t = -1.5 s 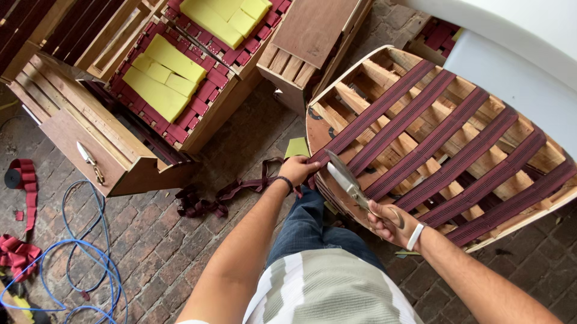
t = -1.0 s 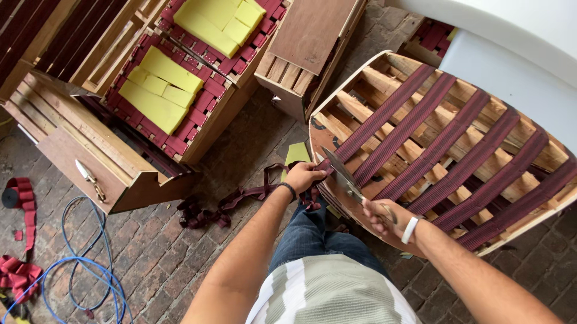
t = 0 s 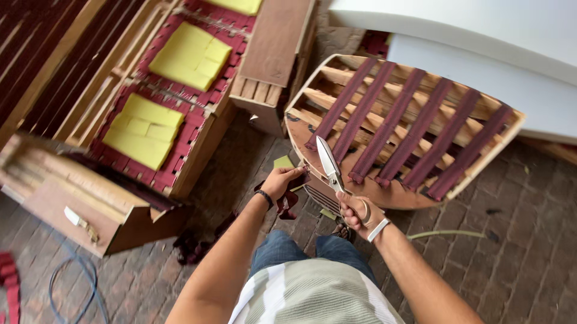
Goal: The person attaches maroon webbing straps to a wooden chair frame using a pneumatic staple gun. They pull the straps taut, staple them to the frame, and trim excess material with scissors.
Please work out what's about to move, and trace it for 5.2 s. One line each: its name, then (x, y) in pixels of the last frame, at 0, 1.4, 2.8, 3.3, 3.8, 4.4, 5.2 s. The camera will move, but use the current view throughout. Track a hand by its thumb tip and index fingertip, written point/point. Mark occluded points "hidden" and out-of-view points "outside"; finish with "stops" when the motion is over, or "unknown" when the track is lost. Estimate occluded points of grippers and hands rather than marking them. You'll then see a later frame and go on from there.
large metal scissors: (338, 182) outside outside hidden hidden hidden hidden
long maroon webbing strap: (287, 200) outside outside outside outside outside (300, 270)
blue air hose: (77, 293) (77, 293) (77, 293) outside outside outside outside
left hand: (299, 170)/(304, 175) outside outside outside outside/(99, 312) (156, 293)/(158, 292) (320, 159)/(324, 158)
right hand: (340, 194)/(348, 208) outside outside outside outside outside (474, 313)/(479, 319)

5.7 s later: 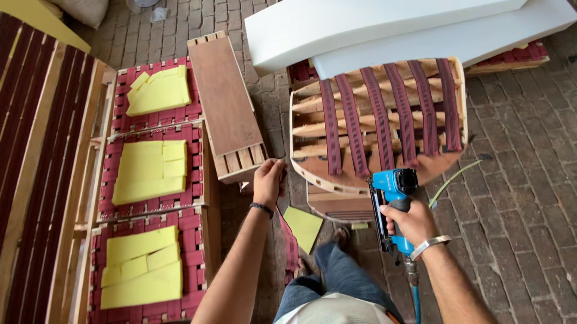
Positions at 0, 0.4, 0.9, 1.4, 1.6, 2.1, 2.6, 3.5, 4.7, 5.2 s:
blue pneumatic staple gun: (394, 209) (377, 149) (371, 141) (363, 144) (358, 144) (369, 114) (366, 104) (383, 127) (393, 199) (428, 288)
long maroon webbing strap: (290, 248) (281, 183) (291, 161) (297, 165) (298, 163) (296, 160) (296, 157) (298, 149) (304, 174) (309, 242)
curved wooden chair frame with maroon straps: (379, 131) (379, 131) (379, 131) (379, 131) (379, 131) (379, 131) (379, 131) (391, 124) (378, 152) (410, 196)
blue air hose: (416, 304) (398, 240) (373, 197) (371, 193) (367, 192) (358, 161) (368, 151) (367, 166) (390, 279) outside
left hand: (279, 160)/(283, 166) (295, 128)/(298, 135) (316, 131)/(315, 137) (321, 139)/(320, 145) (320, 138)/(320, 144) (319, 135)/(319, 142) (318, 131)/(318, 137) (319, 124)/(317, 123) (350, 154)/(351, 142) (379, 232)/(390, 211)
right hand: (382, 207)/(385, 211) (368, 150)/(372, 155) (365, 148)/(367, 150) (358, 153)/(363, 158) (354, 153)/(357, 154) (365, 122)/(369, 125) (364, 113)/(365, 115) (379, 137)/(383, 141) (385, 205)/(385, 209) (418, 289)/(418, 281)

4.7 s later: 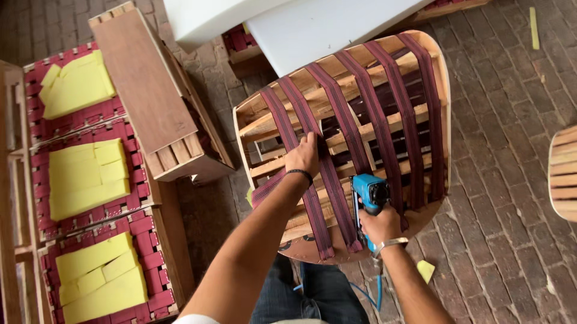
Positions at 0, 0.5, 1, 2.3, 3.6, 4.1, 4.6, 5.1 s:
blue pneumatic staple gun: (369, 205) (417, 294) outside outside outside outside outside outside
long maroon webbing strap: (266, 191) (283, 273) outside outside outside outside outside outside
curved wooden chair frame with maroon straps: (347, 148) (389, 203) (412, 258) (431, 303) outside outside outside outside
blue air hose: (377, 295) outside hidden hidden outside outside outside outside
left hand: (315, 158)/(314, 144) (358, 250)/(368, 222) (349, 257)/(333, 241) (353, 237)/(345, 223) outside outside outside outside
right hand: (361, 213)/(362, 215) (407, 296)/(407, 286) outside outside outside outside outside outside

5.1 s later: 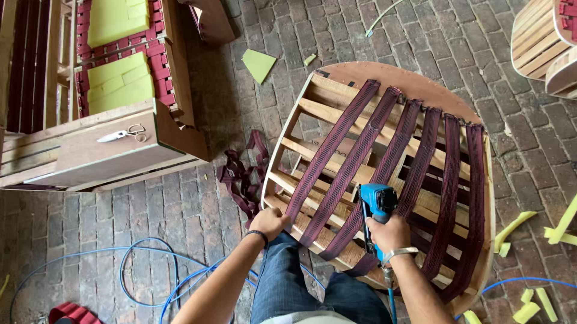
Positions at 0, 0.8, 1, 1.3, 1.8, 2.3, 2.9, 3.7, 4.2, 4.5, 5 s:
blue pneumatic staple gun: (377, 216) (352, 280) (348, 251) (331, 152) (319, 138) (315, 133) (316, 138) (356, 227) (350, 216) (352, 207) (353, 201)
long maroon webbing strap: (245, 180) (247, 172) (243, 172) (244, 175) (242, 177) (243, 177) (243, 176) (243, 174) (252, 163) stops
curved wooden chair frame with maroon straps: (383, 184) (367, 206) (367, 206) (367, 206) (367, 206) (367, 206) (367, 206) (392, 189) (402, 193) (404, 186) (408, 187)
blue air hose: (194, 274) (143, 233) (141, 227) (336, 255) (325, 231) (326, 230) (332, 236) (344, 308) (332, 282) (355, 274) (362, 256)
left hand: (287, 221)/(284, 224) (312, 136)/(307, 135) (309, 135)/(301, 135) (306, 135)/(298, 137) (305, 130)/(299, 134) (302, 150)/(298, 148) (304, 153)/(301, 149) (318, 162)/(326, 126) (329, 137)/(342, 114) (326, 129)/(341, 105) (327, 130)/(338, 109)
right hand: (369, 220)/(373, 228) (340, 289)/(348, 293) (332, 259)/(342, 264) (321, 158)/(326, 164) (313, 142)/(314, 147) (309, 137)/(311, 144) (312, 142)/(313, 147) (341, 232)/(348, 239) (340, 217)/(343, 223) (345, 210)/(351, 208) (346, 210)/(354, 212)

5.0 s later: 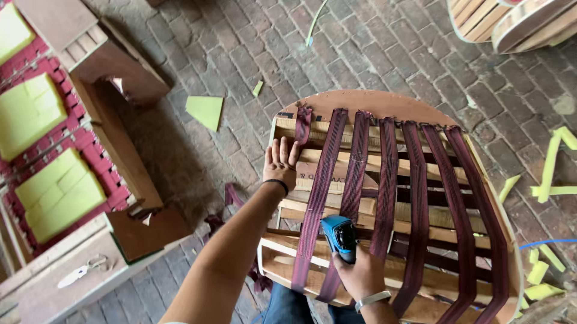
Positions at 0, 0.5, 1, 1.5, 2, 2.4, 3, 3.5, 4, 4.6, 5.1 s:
blue pneumatic staple gun: (341, 241) (346, 170) (353, 126) (344, 96) (348, 78) (337, 51) (308, 178) (294, 181) (297, 183) (319, 146) (308, 142)
long maroon webbing strap: (230, 212) (227, 229) (223, 234) (234, 241) (236, 236) (229, 231) (225, 229) (226, 229) (226, 226) (224, 222) (219, 222)
curved wooden chair frame with maroon straps: (392, 209) (386, 187) (366, 166) (313, 138) stops
blue air hose: (368, 314) (370, 293) (376, 252) (375, 225) (382, 202) (330, 175) (278, 246) (343, 233) (346, 231) (330, 237) (332, 233)
left hand: (290, 166)/(294, 141) (294, 139)/(285, 136) (289, 180)/(288, 192) (296, 205)/(297, 220) (306, 199)/(305, 216) (308, 187)/(306, 203) (307, 185)/(301, 201) (307, 189)/(302, 200) (308, 188)/(303, 202) (313, 193)/(307, 211) (314, 192)/(309, 208)
right hand: (336, 255)/(345, 252) (341, 171)/(344, 174) (343, 126)/(348, 126) (335, 98)/(339, 95) (337, 75)/(341, 74) (325, 57)/(331, 51) (298, 191)/(307, 188) (290, 194)/(296, 182) (294, 195)/(300, 184) (308, 148)/(310, 154) (299, 147)/(301, 149)

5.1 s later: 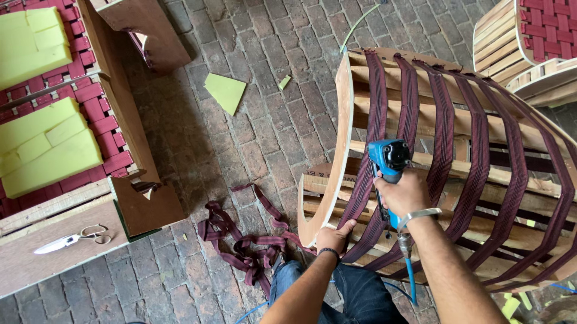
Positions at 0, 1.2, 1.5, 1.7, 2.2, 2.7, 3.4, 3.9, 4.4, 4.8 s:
blue pneumatic staple gun: (389, 178) (403, 145) (397, 137) (417, 117) (405, 104) (398, 106) (405, 169) (450, 247) (460, 210) (451, 112)
curved wooden chair frame with maroon straps: (453, 173) (453, 173) (453, 173) (453, 173) (453, 173) (453, 173) (453, 173) (491, 191) (515, 165) (543, 120)
blue air hose: (412, 283) (441, 263) (454, 250) (443, 235) (439, 215) (440, 218) (450, 280) (445, 289) (441, 297) (434, 227)
left hand: (356, 224)/(341, 238) (345, 157)/(334, 144) (347, 159)/(336, 146) (345, 164)/(335, 150) (341, 172)/(331, 157) (341, 174)/(331, 159) (341, 177)/(331, 161) (337, 178)/(327, 162) (340, 157)/(330, 145) (357, 161)/(340, 137)
right hand: (377, 181)/(379, 183) (391, 144)/(393, 149) (386, 137)/(393, 142) (403, 116)/(408, 120) (395, 102)/(399, 104) (386, 104)/(391, 108) (395, 173)/(394, 175) (434, 248)/(439, 255) (445, 203)/(445, 202) (434, 110)/(436, 109)

